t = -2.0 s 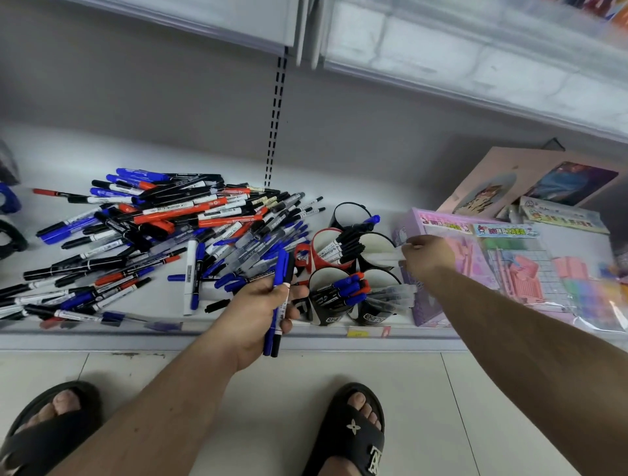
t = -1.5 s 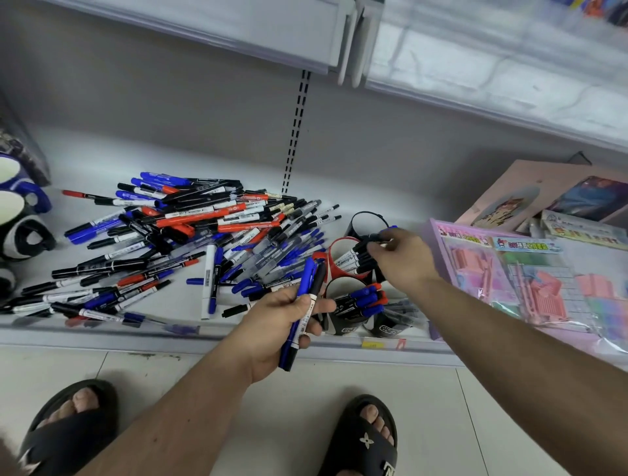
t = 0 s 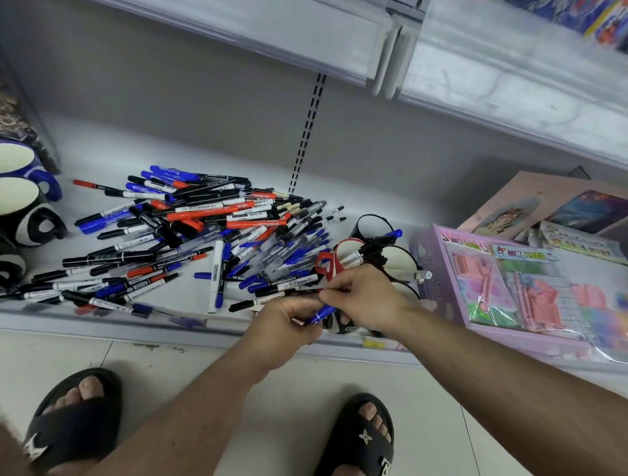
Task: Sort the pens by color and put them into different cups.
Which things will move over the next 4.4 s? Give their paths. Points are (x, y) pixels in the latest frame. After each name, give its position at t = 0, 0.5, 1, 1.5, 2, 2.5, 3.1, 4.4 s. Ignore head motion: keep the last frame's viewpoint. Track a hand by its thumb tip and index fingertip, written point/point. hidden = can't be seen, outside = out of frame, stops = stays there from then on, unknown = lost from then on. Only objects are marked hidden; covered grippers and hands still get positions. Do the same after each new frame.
pair of blue and black markers: (324, 312) (354, 291) (348, 288) hidden hidden hidden hidden hidden
pile of assorted pens: (206, 234) (206, 234) (206, 234) (203, 221) (200, 226) (197, 220) (182, 213) hidden
bunch of black, blue and red markers: hidden hidden hidden hidden hidden hidden (141, 226) (223, 243)
left hand: (319, 326)/(328, 304) (294, 322)/(286, 293) (271, 299)/(265, 275) (196, 257)/(192, 232) (182, 290)/(149, 234) (172, 287)/(158, 257) (142, 259)/(157, 243) (244, 239)/(240, 235)
right hand: (321, 291)/(319, 300) (371, 296)/(360, 286) (337, 276)/(331, 267) (263, 265)/(296, 251) (235, 255)/(272, 246) (239, 264)/(264, 242) (266, 260)/(270, 239) (273, 257)/(251, 294)

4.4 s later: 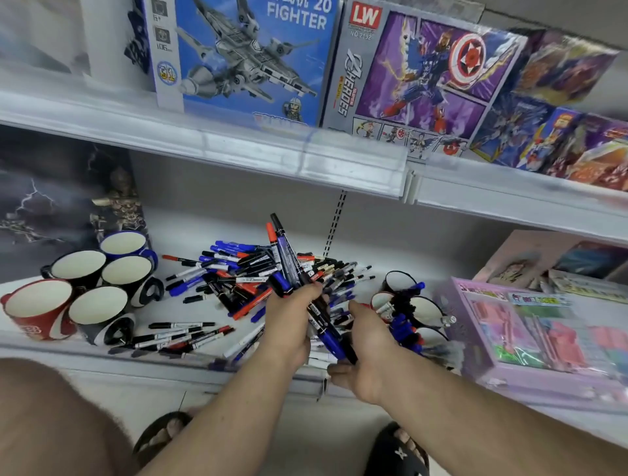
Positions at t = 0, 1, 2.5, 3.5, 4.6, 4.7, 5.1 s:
bunch of black, blue and red markers: (306, 292) (343, 363) (316, 295) (312, 304) (314, 315) (314, 313) (329, 323)
slim black marker: hidden hidden hidden (349, 298) (408, 289) (413, 276) (413, 326)
white marker with black cap: hidden hidden hidden hidden (314, 288) (313, 285) (328, 292)
left hand: (321, 289)/(317, 287) (366, 366)/(373, 352) (331, 270)/(349, 277) (317, 262)/(338, 277) (335, 293)/(335, 299) (335, 293)/(336, 299) (351, 306)/(351, 312)
right hand: (342, 300)/(325, 329) (335, 257)/(341, 284) (332, 299)/(332, 290) (357, 308)/(344, 307) (427, 284)/(418, 283) (431, 278)/(421, 272) (439, 326)/(427, 318)

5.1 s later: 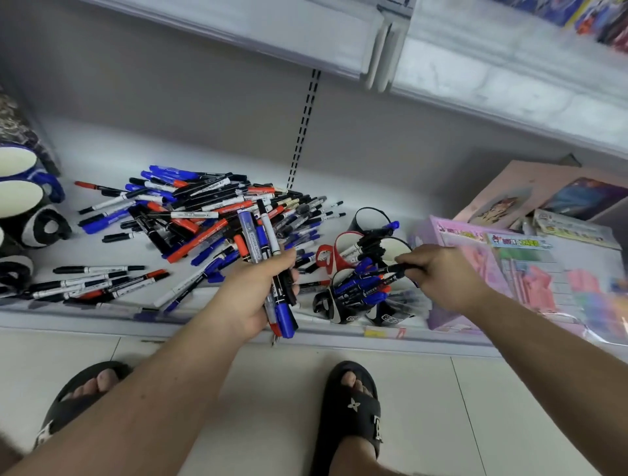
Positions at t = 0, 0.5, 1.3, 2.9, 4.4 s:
bunch of black, blue and red markers: (268, 273) (271, 283) (289, 305) (247, 270) (263, 277)
slim black marker: (378, 274) (352, 285) hidden hidden hidden
white marker with black cap: (269, 234) (280, 246) (318, 265) (317, 270) (355, 243)
left hand: (298, 252)/(298, 260) (306, 263)/(304, 270) (328, 291)/(337, 294) (269, 251)/(265, 255) (280, 245)/(287, 264)
right hand: (408, 274)/(395, 265) (362, 286)/(359, 286) (306, 242)/(302, 260) (347, 227)/(332, 259) (370, 247)/(366, 247)

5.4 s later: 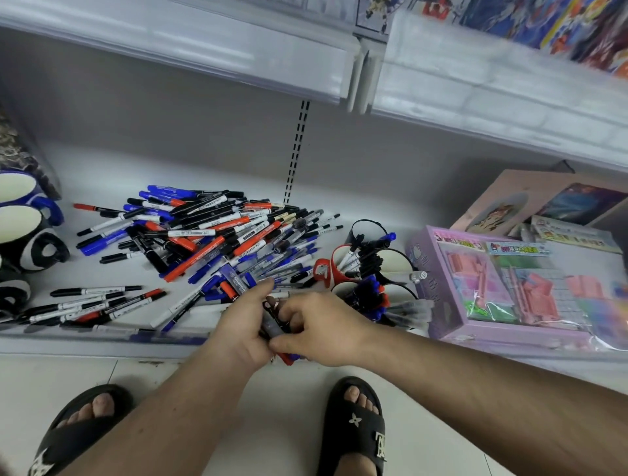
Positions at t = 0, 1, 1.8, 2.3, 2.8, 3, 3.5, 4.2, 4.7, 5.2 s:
bunch of black, blue and red markers: (260, 312) (304, 322) (305, 319) (294, 310) (280, 313) (284, 305) (298, 318) hidden hidden hidden
clear gray pen: (271, 322) (427, 294) hidden hidden hidden hidden hidden hidden hidden hidden
two slim markers, blue and black: hidden hidden (319, 324) (320, 291) (355, 284) (373, 292) (346, 302) hidden hidden hidden
thick black marker: hidden hidden (309, 328) (302, 320) (284, 316) (288, 304) (306, 316) (327, 310) (397, 219) (362, 239)
red twin-tip marker: hidden (299, 324) (291, 324) (288, 313) (277, 316) (281, 310) (287, 327) (295, 321) (286, 287) (279, 280)
left hand: (279, 277)/(285, 300) (307, 283)/(319, 292) (308, 288)/(322, 286) (301, 275)/(318, 267) (298, 284)/(302, 270) (293, 273)/(301, 262) (311, 292)/(332, 276) (313, 294)/(328, 288) (279, 245)/(293, 256) (251, 236)/(277, 258)
right hand: (269, 340)/(283, 330) (462, 288)/(456, 282) (394, 265)/(393, 272) (342, 308)/(343, 324) (385, 281)/(389, 276) (396, 276)/(392, 273) (359, 309)/(340, 304) (349, 273)/(340, 277) (418, 220)/(417, 231) (376, 228)/(380, 232)

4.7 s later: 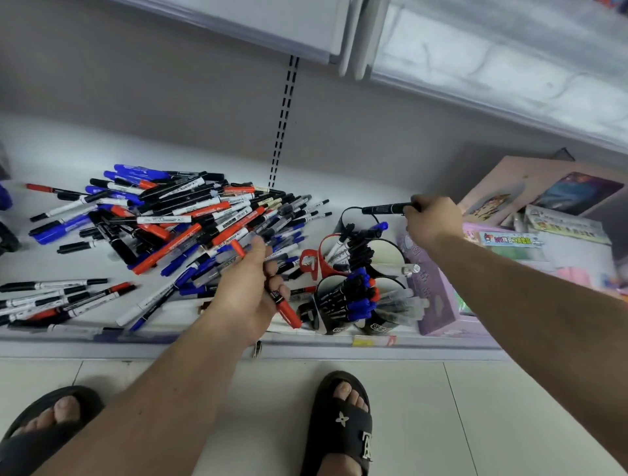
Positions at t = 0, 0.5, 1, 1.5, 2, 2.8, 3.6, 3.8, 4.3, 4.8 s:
thick black marker: (391, 208) (352, 228) (348, 230) hidden hidden hidden hidden hidden hidden hidden
red twin-tip marker: (267, 285) (259, 277) (256, 280) (353, 264) (339, 307) hidden hidden hidden hidden hidden
bunch of white markers: hidden hidden hidden hidden hidden (235, 306) (233, 302) (232, 298) (212, 279) (219, 234)
small bunch of white, red and gray pens: hidden hidden hidden hidden hidden hidden hidden hidden (158, 284) (172, 246)
left hand: (260, 237)/(276, 250) (227, 227)/(257, 253) (199, 257)/(215, 273) (224, 258)/(255, 253) (235, 274)/(260, 268) (150, 271)/(160, 265) (160, 274)/(169, 267) (163, 278)/(170, 272) (152, 274)/(156, 263) (198, 271)/(197, 262)
right hand: (413, 210)/(412, 222) (368, 217)/(371, 221) (298, 262)/(296, 268) (376, 252)/(368, 250) (354, 300)/(342, 301) (269, 316)/(252, 293) (256, 326)/(244, 282) (257, 329)/(248, 284) (234, 303)/(234, 290) (206, 243)/(215, 237)

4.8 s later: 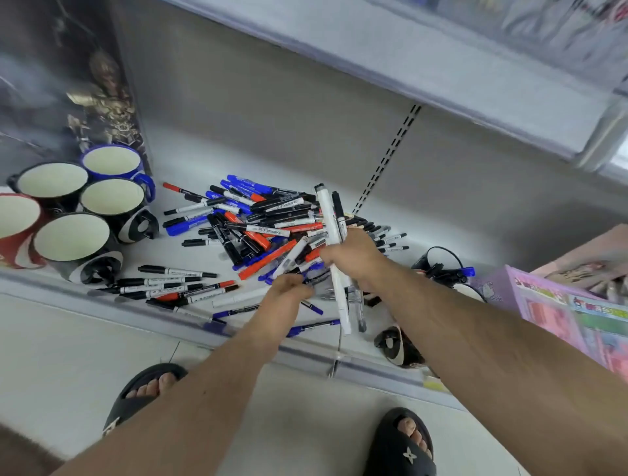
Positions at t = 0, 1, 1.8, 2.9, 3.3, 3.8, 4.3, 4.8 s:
bunch of white markers: (337, 257) (462, 309) (373, 375) (403, 398) (381, 343) (376, 311) (379, 333) (398, 368)
small bunch of white, red and gray pens: (292, 260) (341, 388) hidden hidden hidden hidden hidden hidden
white marker with black cap: hidden hidden hidden (449, 347) (522, 294) (442, 294) hidden hidden
left hand: (313, 287)/(308, 277) (376, 392)/(369, 399) (412, 347)/(407, 347) (460, 405)/(441, 357) (417, 329)/(408, 319) (410, 304)/(386, 288) (410, 334)/(390, 315) (427, 370)/(418, 353)
right hand: (322, 263)/(328, 258) (414, 309)/(420, 322) (375, 393)/(364, 366) (441, 355)/(431, 310) (568, 286)/(561, 275) (467, 283)/(455, 277) (441, 291)/(429, 295) (404, 329)/(411, 323)

